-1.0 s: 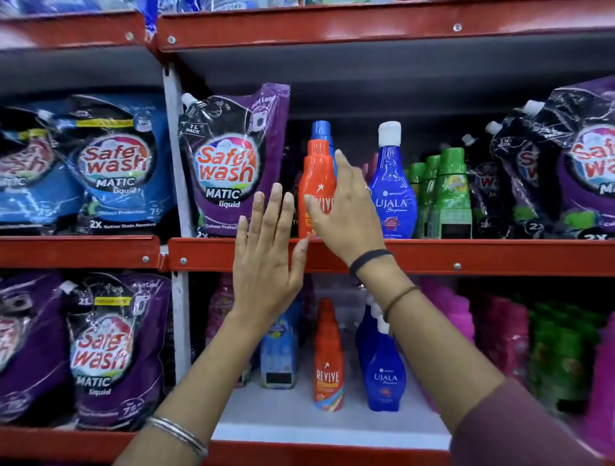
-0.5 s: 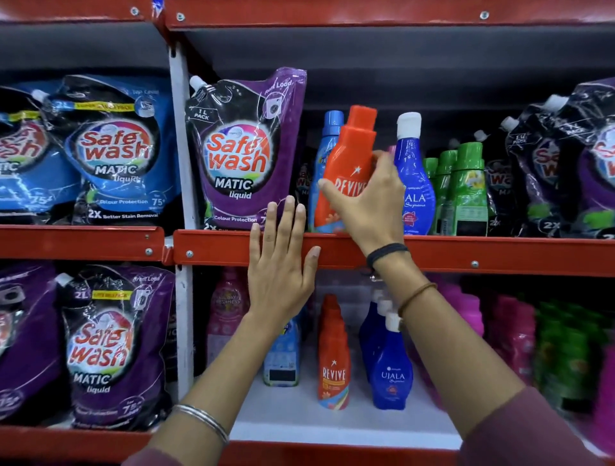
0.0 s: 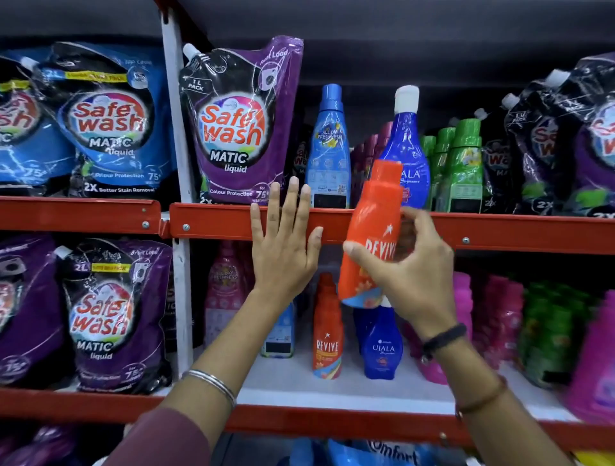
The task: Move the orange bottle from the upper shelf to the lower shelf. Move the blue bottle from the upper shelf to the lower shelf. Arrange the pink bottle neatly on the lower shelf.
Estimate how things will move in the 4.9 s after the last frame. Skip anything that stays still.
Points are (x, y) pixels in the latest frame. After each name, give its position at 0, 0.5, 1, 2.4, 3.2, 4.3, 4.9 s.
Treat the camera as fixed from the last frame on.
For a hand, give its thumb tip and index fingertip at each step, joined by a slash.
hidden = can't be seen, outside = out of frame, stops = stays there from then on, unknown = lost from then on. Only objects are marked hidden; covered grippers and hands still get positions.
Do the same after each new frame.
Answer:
orange Revive bottle: (373, 235) (340, 343) (330, 358) stops
blue Ujala bottle with white cap: (406, 154) (406, 154) (406, 154) (424, 135) (408, 324) (390, 356) (390, 356)
pink Vanish bottle: (596, 360) (596, 360) (596, 360) (596, 360) (596, 360) (596, 360) outside
left hand: (316, 224)/(302, 185) (325, 239)/(309, 201) stops
right hand: (344, 243)/(388, 210) (323, 356)/(349, 333) (312, 365)/(343, 342) (378, 154)/(450, 128) (372, 342)/(423, 312) (410, 358)/(446, 349) (573, 348)/outside

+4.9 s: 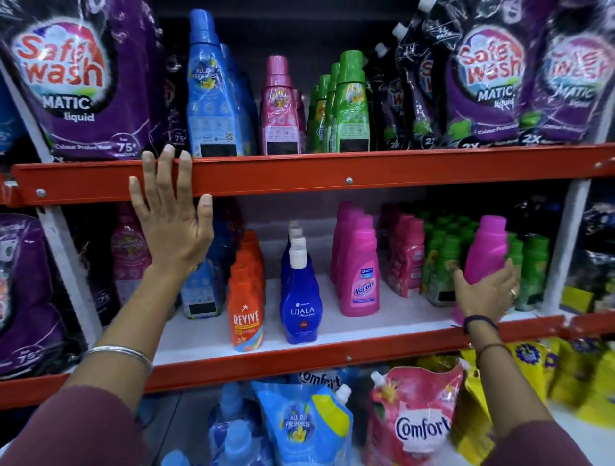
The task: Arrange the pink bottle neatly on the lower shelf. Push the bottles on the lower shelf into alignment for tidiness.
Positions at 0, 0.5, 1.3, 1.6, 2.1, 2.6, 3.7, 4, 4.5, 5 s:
pink Vanish bottle: (483, 269) (480, 270) (367, 274) stops
left hand: (205, 189)/(180, 149) (205, 189)/(181, 149) (206, 190)/(182, 149) (205, 190)/(181, 149) (256, 226)/(249, 194) (353, 294)/(349, 279) (290, 312)/(286, 289) (275, 300)/(289, 287) (274, 302)/(290, 287) (206, 314)/(217, 293)
right hand: (455, 269)/(510, 263) (458, 274)/(499, 269) (350, 275)/(391, 267) (346, 281)/(389, 267) (391, 273)/(393, 276) (415, 285)/(392, 280) (355, 305)/(337, 292) (344, 288)/(318, 294) (345, 295)/(325, 296) (263, 311)/(266, 299)

